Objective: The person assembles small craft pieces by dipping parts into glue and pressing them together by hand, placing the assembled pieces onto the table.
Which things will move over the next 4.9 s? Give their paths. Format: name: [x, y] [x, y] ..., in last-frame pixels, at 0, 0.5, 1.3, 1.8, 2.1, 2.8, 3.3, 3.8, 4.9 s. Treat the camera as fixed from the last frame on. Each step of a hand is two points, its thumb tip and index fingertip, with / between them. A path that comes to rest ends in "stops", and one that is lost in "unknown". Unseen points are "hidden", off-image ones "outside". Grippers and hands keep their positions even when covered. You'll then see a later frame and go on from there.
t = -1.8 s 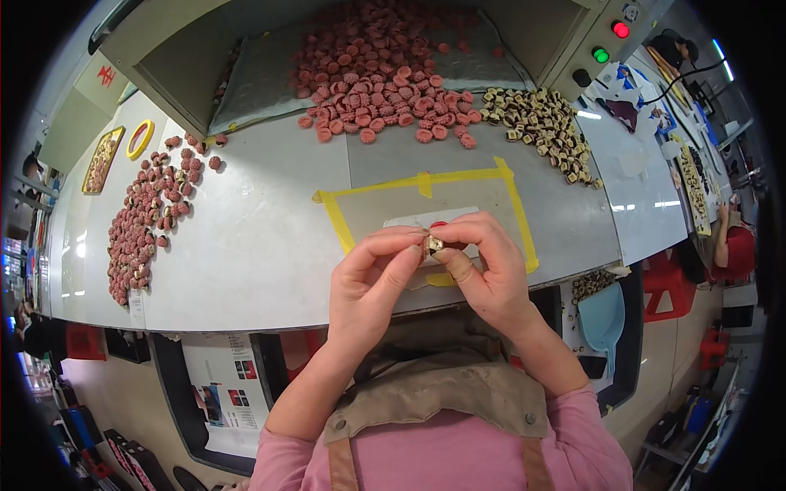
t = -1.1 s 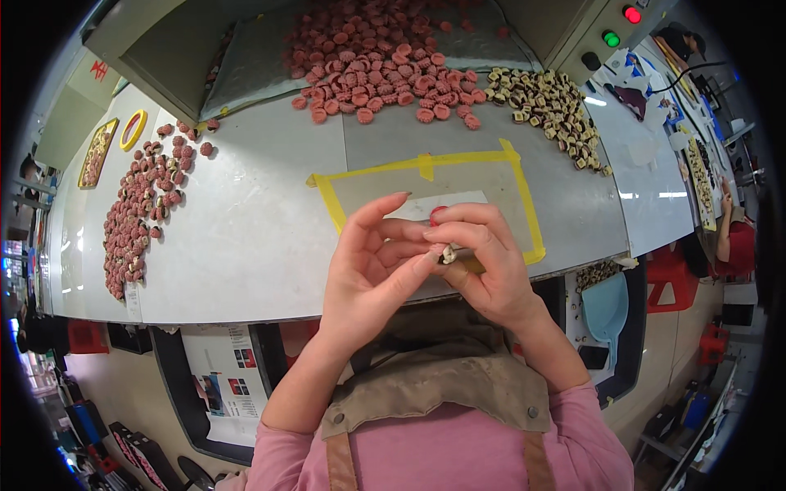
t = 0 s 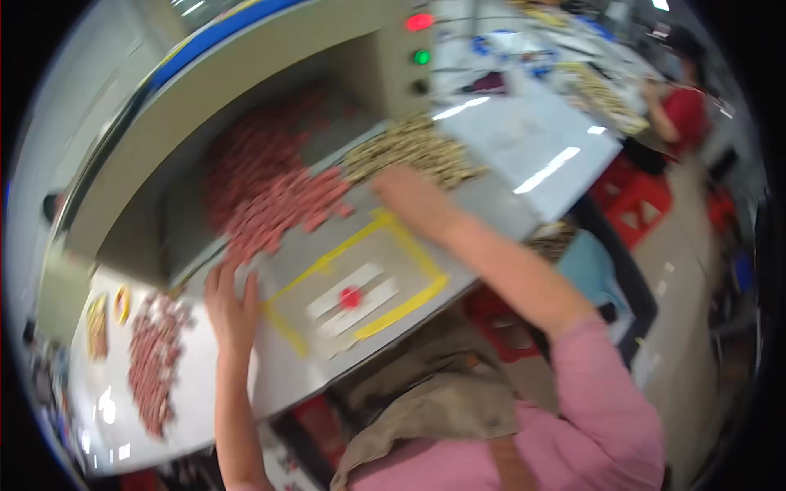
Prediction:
pink ribbed cap: hidden hidden hidden [279, 337] [282, 333] [309, 325] [310, 328] [325, 322] [262, 318]
cream and brown craft piece: hidden hidden hidden hidden hidden [374, 266] [349, 304] [330, 322] [266, 319]
left hand: [248, 279]/[238, 260] [262, 257]/[262, 249] [237, 352]/[236, 339] [269, 339]/[266, 315] [275, 336]/[275, 316] [295, 335]/[299, 310] [301, 339]/[306, 315] [321, 337]/[319, 316] [266, 324]/[259, 308]
right hand: [385, 199]/[379, 191] [400, 242]/[400, 232] [392, 242]/[389, 235] [391, 245]/[389, 235] [395, 242]/[393, 233] [390, 270]/[380, 258] [361, 304]/[350, 294] [337, 327]/[331, 313] [381, 260]/[378, 253]

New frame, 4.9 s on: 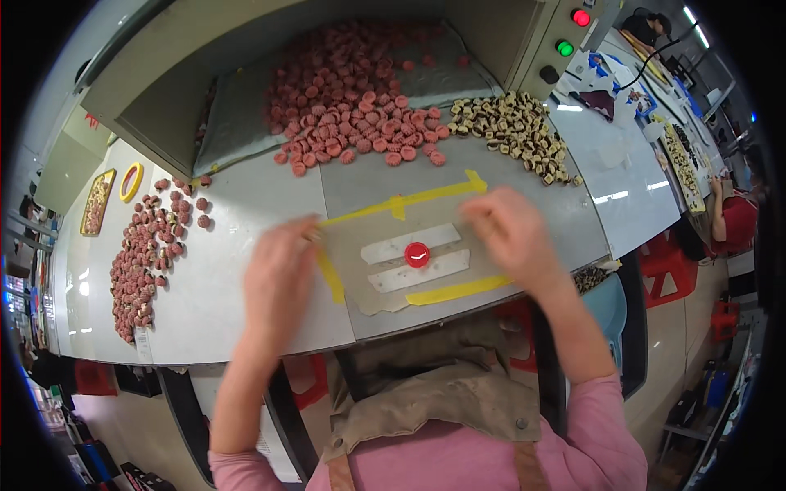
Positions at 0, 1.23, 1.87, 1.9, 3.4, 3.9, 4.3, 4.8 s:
pink ribbed cap: hidden [321, 263] [375, 270] [375, 270] [422, 293] hidden hidden hidden
cream and brown craft piece: hidden [494, 212] [436, 251] [428, 255] [432, 293] hidden hidden hidden
left hand: [312, 244]/[311, 223] [327, 264]/[331, 244] [364, 278]/[373, 253] [365, 279]/[371, 252] [426, 306]/[410, 252] [347, 226]/[341, 211] [218, 232]/[209, 212] [337, 179]/[332, 167]
right hand: [473, 222]/[472, 212] [509, 211]/[501, 199] [457, 247]/[453, 232] [445, 255]/[441, 238] [424, 308]/[420, 281] [533, 178]/[526, 161] [536, 166]/[532, 152] [532, 200]/[532, 181]

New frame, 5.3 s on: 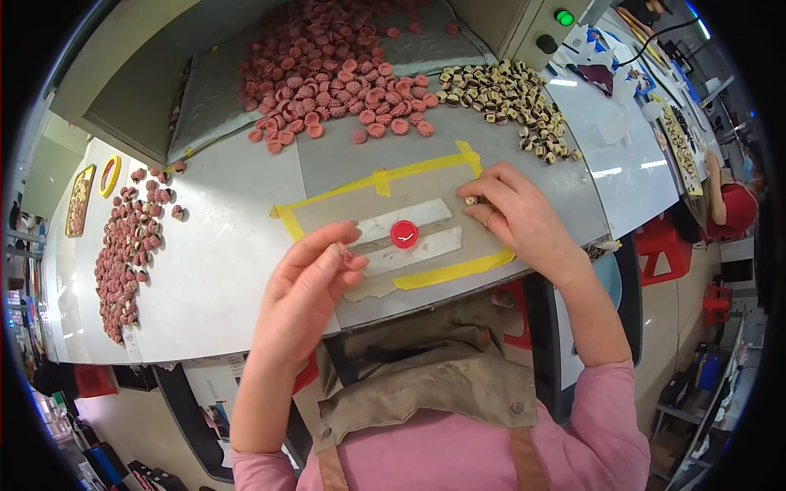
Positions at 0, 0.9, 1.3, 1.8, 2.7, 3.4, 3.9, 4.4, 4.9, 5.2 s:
pink ribbed cap: [343, 253] [366, 257] [368, 258] [379, 252] [392, 277] hidden hidden hidden hidden hidden
cream and brown craft piece: [472, 200] [411, 233] [407, 233] [389, 255] [402, 279] hidden hidden hidden hidden hidden
pink ribbed cap: hidden hidden hidden hidden hidden hidden [304, 153] [259, 163] [350, 257] [356, 260]
cream and brown craft piece: hidden hidden hidden hidden hidden hidden hidden [463, 213] [455, 219] [426, 231]
left hand: [329, 252]/[346, 223] [354, 268]/[360, 238] [357, 270]/[359, 242] [372, 269]/[374, 243] [406, 292]/[384, 241] [201, 193]/[195, 168] [311, 166]/[308, 147] [285, 159]/[278, 148] [365, 275]/[361, 232] [345, 267]/[362, 236]
right hand: [477, 211]/[471, 195] [424, 242]/[420, 226] [419, 239]/[413, 224] [398, 265]/[394, 240] [407, 284]/[400, 266] [523, 176]/[521, 164] [463, 116]/[463, 109] [481, 222]/[470, 202] [488, 219]/[482, 206] [475, 227]/[466, 212]

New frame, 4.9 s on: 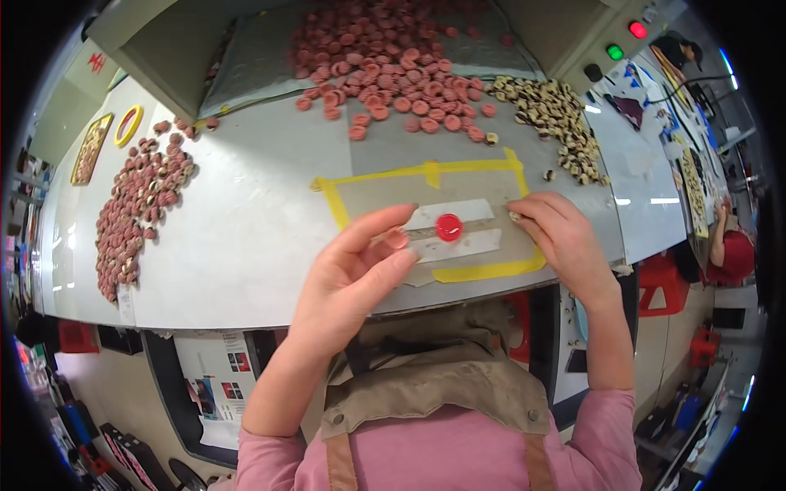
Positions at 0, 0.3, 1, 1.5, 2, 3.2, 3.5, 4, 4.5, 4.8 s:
pink ribbed cap: [397, 239] [404, 242] [401, 242] [419, 244] [434, 268] [210, 162] stops
cream and brown craft piece: [515, 216] [497, 222] [450, 224] [427, 248] [443, 271] [212, 168] stops
pink ribbed cap: hidden hidden hidden hidden hidden hidden [334, 150] [401, 258] [407, 247] [401, 251]
cream and brown craft piece: hidden hidden hidden hidden hidden [506, 213] [503, 212] [504, 222] [496, 221] [445, 226]
left hand: [410, 260]/[407, 216] [389, 248]/[405, 221] [392, 256]/[394, 228] [409, 256]/[416, 235] [430, 274]/[401, 216] [341, 148]/[342, 120] [341, 159]/[343, 137] [409, 275]/[407, 235] [391, 252]/[405, 220] [384, 256]/[398, 223]
right hand: [523, 224]/[520, 210] [513, 229]/[507, 214] [462, 231]/[457, 216] [434, 260]/[437, 235] [424, 288]/[432, 255] [519, 221]/[516, 204] [517, 218]/[513, 205] [516, 231]/[513, 216] [509, 229]/[504, 213] [464, 235]/[453, 216]

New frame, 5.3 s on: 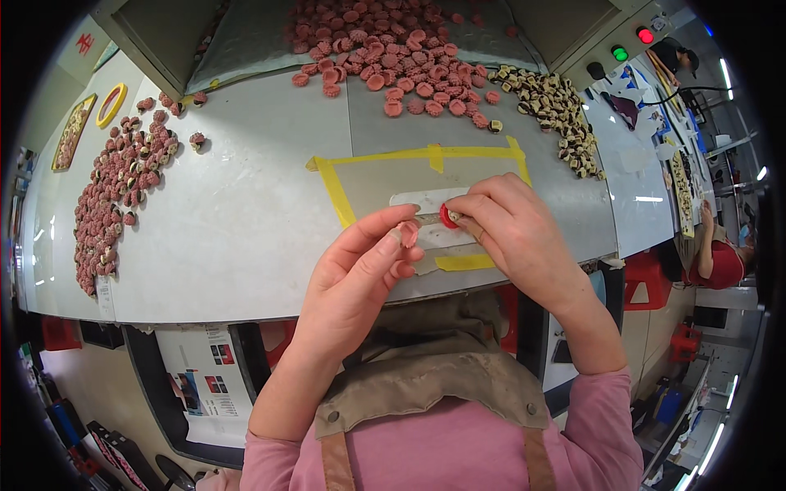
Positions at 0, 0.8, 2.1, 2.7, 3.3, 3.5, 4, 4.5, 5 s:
pink ribbed cap: [407, 233] [416, 235] [444, 258] [286, 150] hidden hidden hidden hidden hidden
cream and brown craft piece: [454, 215] [456, 209] [454, 261] [292, 154] hidden hidden hidden hidden hidden
pink ribbed cap: hidden hidden hidden hidden hidden hidden [360, 185] [403, 226] [399, 231]
cream and brown craft piece: hidden hidden hidden hidden hidden [525, 133] [499, 187] [499, 189] [450, 210]
left hand: [388, 237]/[405, 207] [398, 238]/[408, 212] [458, 275]/[421, 201] [285, 161]/[282, 140] [304, 146]/[312, 119] [394, 118]/[394, 101] [355, 190]/[356, 174] [383, 223]/[401, 199] [392, 242]/[398, 212]
right hand: [471, 223]/[462, 205] [469, 220]/[464, 203] [434, 276]/[446, 245] [514, 170]/[515, 143] [520, 118]/[520, 104] [528, 153]/[525, 134] [499, 199]/[501, 183] [508, 198]/[505, 184] [457, 223]/[465, 210]

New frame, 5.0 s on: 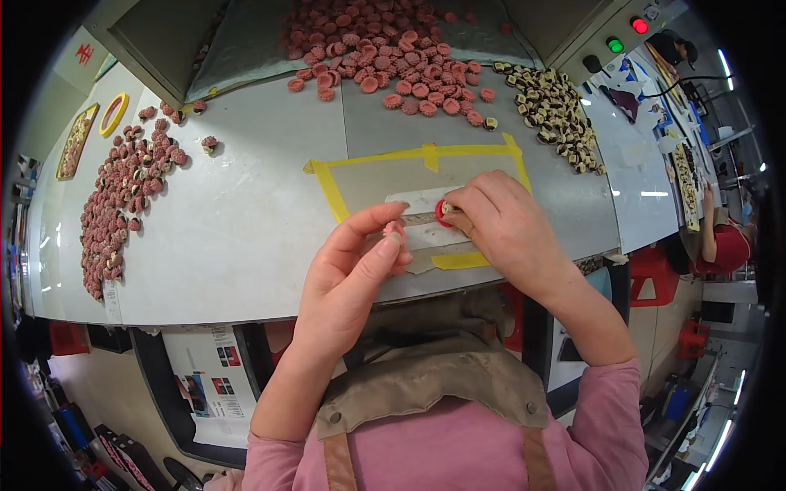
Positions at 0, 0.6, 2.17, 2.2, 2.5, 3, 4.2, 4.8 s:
pink ribbed cap: [394, 231] [400, 234] [371, 200] [347, 185] [292, 165] [219, 142] stops
cream and brown craft piece: [447, 209] [450, 208] [382, 200] [357, 186] [295, 162] [218, 136] stops
cream and brown craft piece: hidden hidden hidden hidden hidden [518, 177] [447, 211] [447, 209]
heap of pink ribbed caps: [393, 71] [393, 71] [393, 71] [393, 71] [393, 71] [375, 62] [359, 85] [359, 85]
left hand: [387, 241]/[394, 212] [381, 238]/[390, 205] [364, 221]/[362, 186] [339, 202]/[342, 180] [217, 157]/[223, 119] [479, 108]/[489, 95] [392, 230]/[408, 203] [398, 237]/[404, 207]
right hand: [454, 221]/[462, 208] [455, 216]/[459, 203] [454, 234]/[459, 205] [467, 219]/[471, 193] [514, 115]/[511, 101] [522, 184]/[526, 174] [458, 221]/[453, 204] [462, 220]/[457, 204]

